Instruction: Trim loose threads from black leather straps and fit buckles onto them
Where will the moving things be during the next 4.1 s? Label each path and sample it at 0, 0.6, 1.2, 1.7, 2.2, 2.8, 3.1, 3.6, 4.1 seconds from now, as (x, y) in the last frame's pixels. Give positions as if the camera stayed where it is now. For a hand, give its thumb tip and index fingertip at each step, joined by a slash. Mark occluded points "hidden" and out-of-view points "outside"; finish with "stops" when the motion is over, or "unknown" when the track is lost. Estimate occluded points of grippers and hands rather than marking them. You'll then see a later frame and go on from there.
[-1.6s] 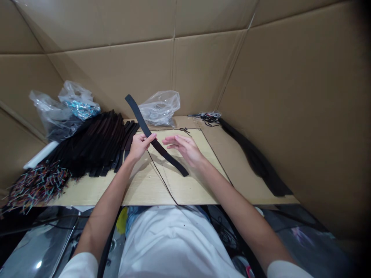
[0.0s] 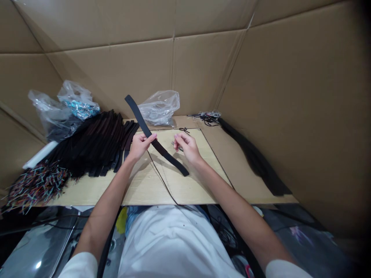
black leather strap: (155, 142) (155, 142) (155, 142) (156, 143) (159, 138) (163, 141) (156, 141) (157, 141) (160, 141)
right hand: (174, 135)/(177, 144) (172, 136)/(179, 149) (177, 133)/(177, 145) (160, 151)/(160, 142) (159, 152)/(163, 143) (167, 140)/(159, 150) (162, 148)/(162, 148) (162, 150)/(159, 149) (165, 147)/(161, 152)

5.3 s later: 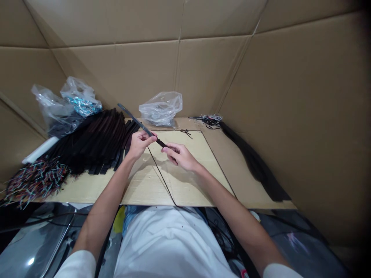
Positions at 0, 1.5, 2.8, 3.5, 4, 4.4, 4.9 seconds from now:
black leather strap: (157, 140) (156, 138) (161, 137) (163, 140) (166, 139) stops
left hand: (158, 136)/(154, 137) (157, 133)/(149, 139) (158, 136)/(155, 140) (163, 142)/(158, 146) (164, 141)/(161, 139) stops
right hand: (163, 148)/(163, 154) (166, 144)/(168, 149) (162, 150)/(161, 133) (163, 150)/(165, 139) (163, 149)/(168, 137) (166, 148)/(170, 135) (169, 142)/(168, 133)

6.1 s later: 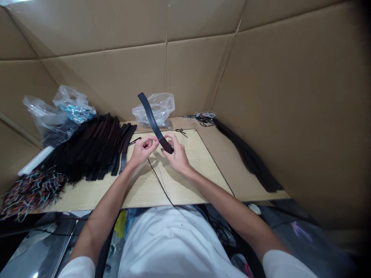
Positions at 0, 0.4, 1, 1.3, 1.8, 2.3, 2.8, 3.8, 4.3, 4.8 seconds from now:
black leather strap: (161, 138) (157, 139) (158, 144) (159, 142) (156, 146) (156, 151) (156, 145) stops
left hand: (159, 143)/(158, 143) (158, 143)/(156, 141) (157, 144)/(158, 140) (155, 140)/(155, 140) stops
right hand: (162, 150)/(162, 139) (158, 150)/(161, 140) (160, 145)/(160, 150) (159, 146)/(158, 148) (159, 148)/(158, 145) (157, 147)/(154, 152) (159, 144)/(155, 148) (159, 145)/(156, 150) (157, 147)/(156, 151) (156, 150)/(153, 152)

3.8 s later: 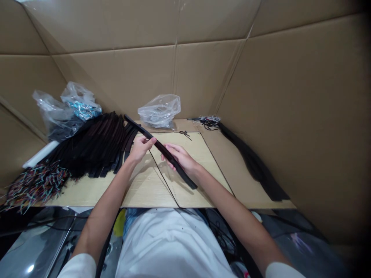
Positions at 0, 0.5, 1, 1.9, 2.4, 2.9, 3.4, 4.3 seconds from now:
right hand: (164, 146)/(161, 150) (162, 147)/(160, 151) (161, 150)/(157, 152) (164, 148)/(159, 147) (164, 146)/(158, 148) (163, 149)/(158, 147) (165, 145)/(160, 146) (165, 145)/(160, 139)

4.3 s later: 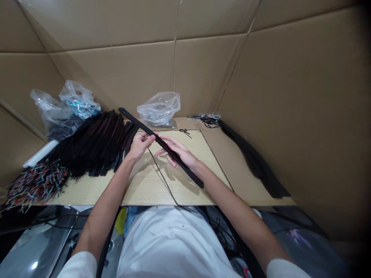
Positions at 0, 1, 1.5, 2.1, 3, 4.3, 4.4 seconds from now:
black leather strap: (163, 145) (156, 149) (156, 149) (157, 149) (157, 150) (165, 146) (166, 146)
left hand: (156, 135)/(156, 136) (155, 133)/(149, 141) (154, 133)/(148, 141) (155, 134)/(149, 142) (155, 134)/(149, 142) (161, 137)/(158, 139) (162, 138)/(159, 140)
right hand: (165, 144)/(160, 137) (166, 146)/(163, 146) (166, 144)/(162, 144) (163, 150)/(164, 149) (166, 143)/(162, 145) (166, 141)/(165, 136) (168, 138)/(166, 137)

